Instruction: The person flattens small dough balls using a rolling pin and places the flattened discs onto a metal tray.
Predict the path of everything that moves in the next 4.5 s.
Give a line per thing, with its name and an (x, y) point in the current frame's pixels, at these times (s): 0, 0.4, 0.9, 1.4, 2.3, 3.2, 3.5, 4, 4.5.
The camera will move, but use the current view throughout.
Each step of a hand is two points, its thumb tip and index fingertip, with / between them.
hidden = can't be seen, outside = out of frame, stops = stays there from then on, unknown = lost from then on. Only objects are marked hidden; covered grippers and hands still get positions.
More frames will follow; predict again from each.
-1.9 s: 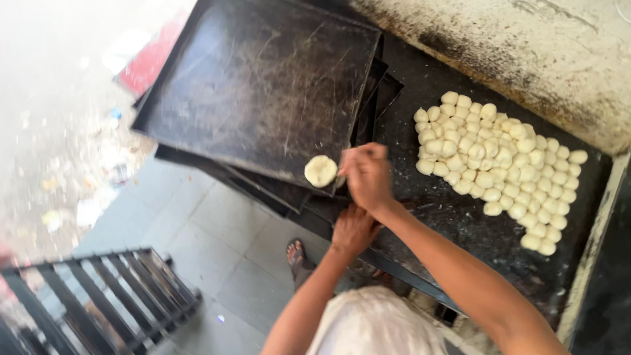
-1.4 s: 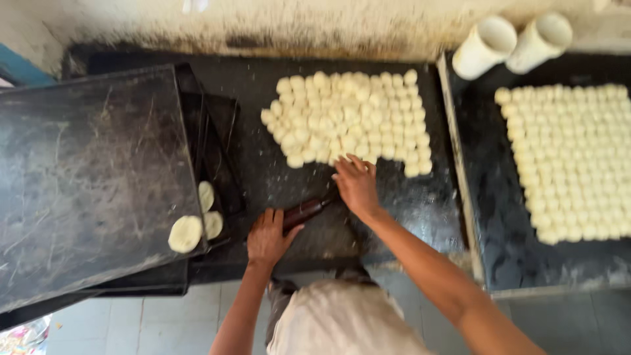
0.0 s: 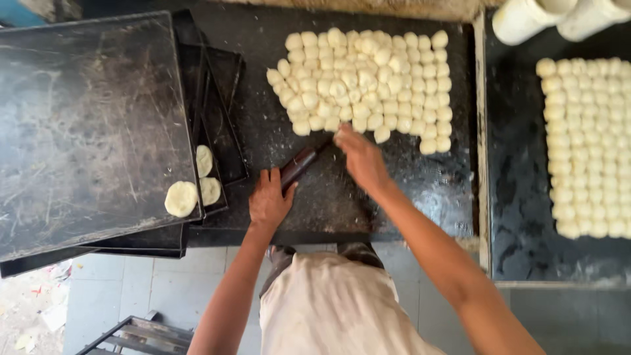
dark wooden rolling pin: (298, 166) (305, 161) (337, 173) (281, 176) (296, 169) (304, 157) (323, 165) (284, 179) (284, 178)
pale dough piece: (344, 128) (343, 169) (344, 165) (309, 188) (166, 149) stops
pale dough piece: hidden hidden hidden hidden (376, 125) (340, 177) (337, 181) (327, 179) (161, 110)
left hand: (295, 188)/(277, 176) (307, 174)/(284, 158) (334, 183)/(320, 160) (280, 191)/(261, 180) (290, 183)/(268, 171) (303, 172)/(282, 158) (324, 182)/(306, 161) (282, 191)/(263, 186) (287, 185)/(270, 175)
right hand: (350, 151)/(339, 138) (326, 203)/(332, 170) (357, 149)/(356, 145) (300, 173)/(297, 169) (367, 127)/(372, 113) (329, 192)/(337, 167) (344, 139)/(345, 136) (311, 168)/(310, 164) (149, 93)/(145, 92)

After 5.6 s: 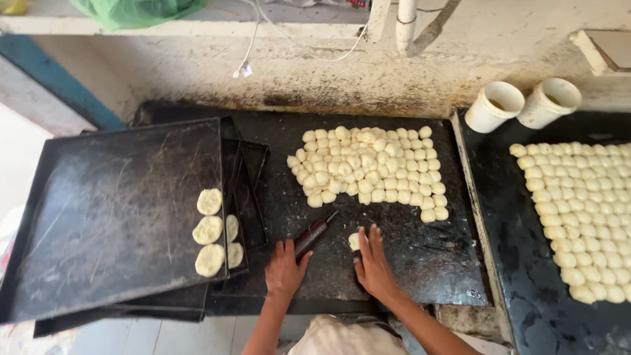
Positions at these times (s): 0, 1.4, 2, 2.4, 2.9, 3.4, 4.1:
dark wooden rolling pin: (310, 236) (300, 250) (307, 259) (309, 259) (300, 242) (316, 246) (287, 267)
pale dough piece: (356, 242) (334, 260) (195, 181) (200, 185) stops
pale dough piece: hidden hidden hidden (328, 203) (342, 222) (334, 260) (328, 274)
left hand: (310, 253)/(291, 245) (299, 264)/(280, 262) (303, 270)/(288, 265) (307, 270)/(288, 259) (302, 265)/(283, 260) (316, 260)/(296, 253) (292, 278)/(271, 274)
right hand: (361, 255)/(355, 233) (328, 255)/(325, 253) (216, 186)/(201, 180) (331, 212)/(322, 207) (344, 239)/(337, 227) (334, 244)/(335, 240) (316, 270)/(316, 264)

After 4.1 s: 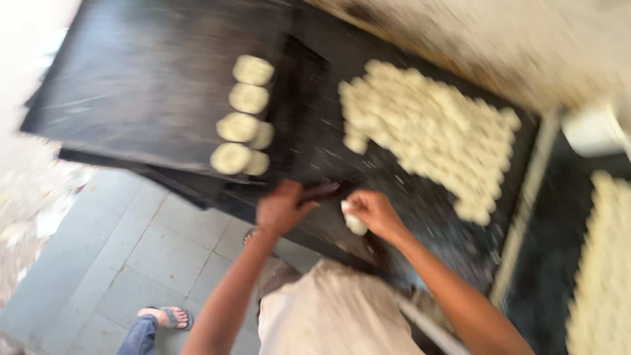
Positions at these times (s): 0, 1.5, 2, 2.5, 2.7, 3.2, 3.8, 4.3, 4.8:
dark wooden rolling pin: (315, 193) (323, 180) (343, 201) (316, 193) (318, 188) (326, 178) (336, 167) (341, 166) (348, 172)
pale dough piece: (354, 218) (203, 137) stops
pale dough piece: hidden hidden (358, 194) (362, 207) (340, 205) (217, 109) (206, 105) stops
pale dough piece: hidden hidden hidden hidden hidden hidden (395, 173) (380, 181) (366, 190)
left hand: (316, 205)/(298, 192) (320, 196)/(299, 186) (337, 209)/(326, 186) (317, 207)/(295, 198) (319, 201)/(300, 189) (319, 200)/(306, 187) (333, 176)/(314, 164) (333, 181)/(317, 168) (342, 189)/(326, 174)
right hand: (343, 208)/(345, 203) (363, 190)/(363, 167) (380, 189)/(379, 182) (366, 199)/(374, 191) (335, 197)/(334, 196) (231, 126)/(221, 122) (402, 181)/(398, 170) (364, 196)/(358, 177) (380, 180)/(380, 172)

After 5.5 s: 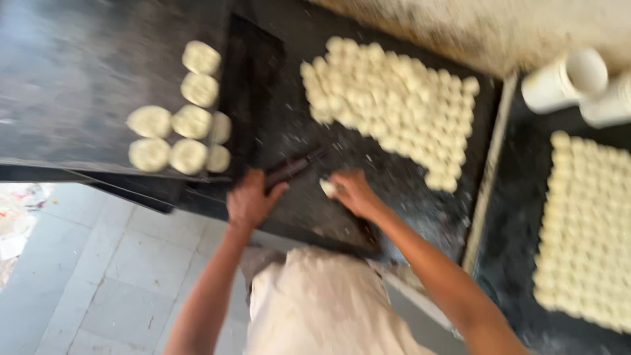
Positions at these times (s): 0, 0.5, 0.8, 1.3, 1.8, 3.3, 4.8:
dark wooden rolling pin: (284, 172) (287, 185) (297, 180) (313, 171) (313, 173) (293, 183) (305, 180)
pale dough piece: (328, 187) (177, 94) (183, 97) stops
pale dough piece: hidden hidden hidden (365, 171) hidden (185, 56) (189, 66)
left hand: (287, 194)/(265, 189) (292, 193)/(272, 183) (287, 193)/(276, 179) (310, 184)/(289, 173) (305, 190)/(290, 177) (289, 195)/(276, 182) (296, 195)/(283, 180)
right hand: (329, 194)/(332, 183) (182, 66)/(184, 83) (228, 139)/(227, 127) (370, 182)/(363, 171) (340, 201)/(336, 179) (191, 63)/(187, 66) (312, 225)/(332, 197)

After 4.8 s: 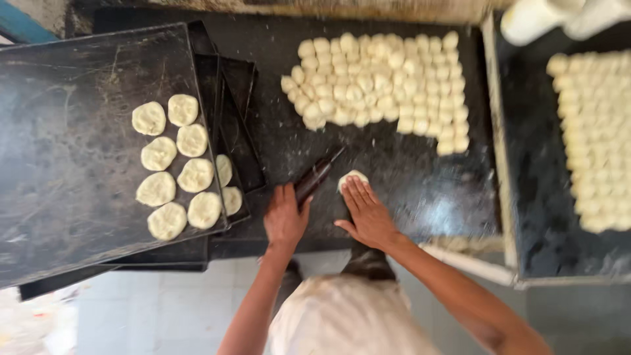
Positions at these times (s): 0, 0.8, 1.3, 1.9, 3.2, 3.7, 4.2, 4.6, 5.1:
dark wooden rolling pin: (312, 179) (300, 192) (298, 185) (301, 174) (344, 164) (308, 177) (320, 172) stops
pale dough piece: (353, 182) (353, 202) (179, 69) stops
pale dough piece: hidden hidden hidden (361, 77) (355, 161) (358, 171) (143, 69) (147, 75) (147, 75)
left hand: (310, 197)/(291, 188) (298, 202)/(275, 199) (303, 200)/(284, 188) (303, 194)/(279, 187) (339, 175)/(318, 161) (309, 192)/(289, 185) (319, 187)/(301, 175) (322, 187)/(304, 178) (319, 184)/(296, 172)
right hand: (338, 220)/(346, 185) (341, 189)/(338, 184) (179, 31)/(168, 36) (359, 82)/(361, 62) (370, 135)/(368, 129) (361, 169)/(368, 159) (161, 73)/(151, 83) (221, 116)/(209, 102) (374, 86)/(364, 83)

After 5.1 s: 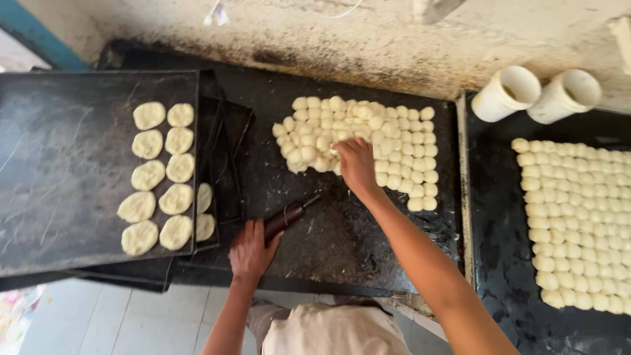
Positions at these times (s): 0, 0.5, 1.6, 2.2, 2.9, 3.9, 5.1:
dark wooden rolling pin: (283, 219) (273, 210) (304, 234) (270, 223) (280, 224) (276, 215) (303, 233)
pale dough piece: (337, 150) (326, 183) (318, 218) (161, 101) (169, 94) stops
pale dough piece: hidden hidden hidden hidden (345, 142) (324, 213) (319, 213)
left hand: (280, 233)/(260, 220) (272, 226)/(253, 219) (299, 245)/(286, 225) (266, 236)/(250, 223) (276, 238)/(258, 226) (271, 232)/(254, 219) (299, 244)/(289, 221)
right hand: (342, 150)/(333, 146) (333, 196)/(324, 184) (336, 213)/(337, 199) (183, 98)/(182, 98) (344, 155)/(345, 141) (323, 219)/(322, 194) (335, 215)/(343, 195)

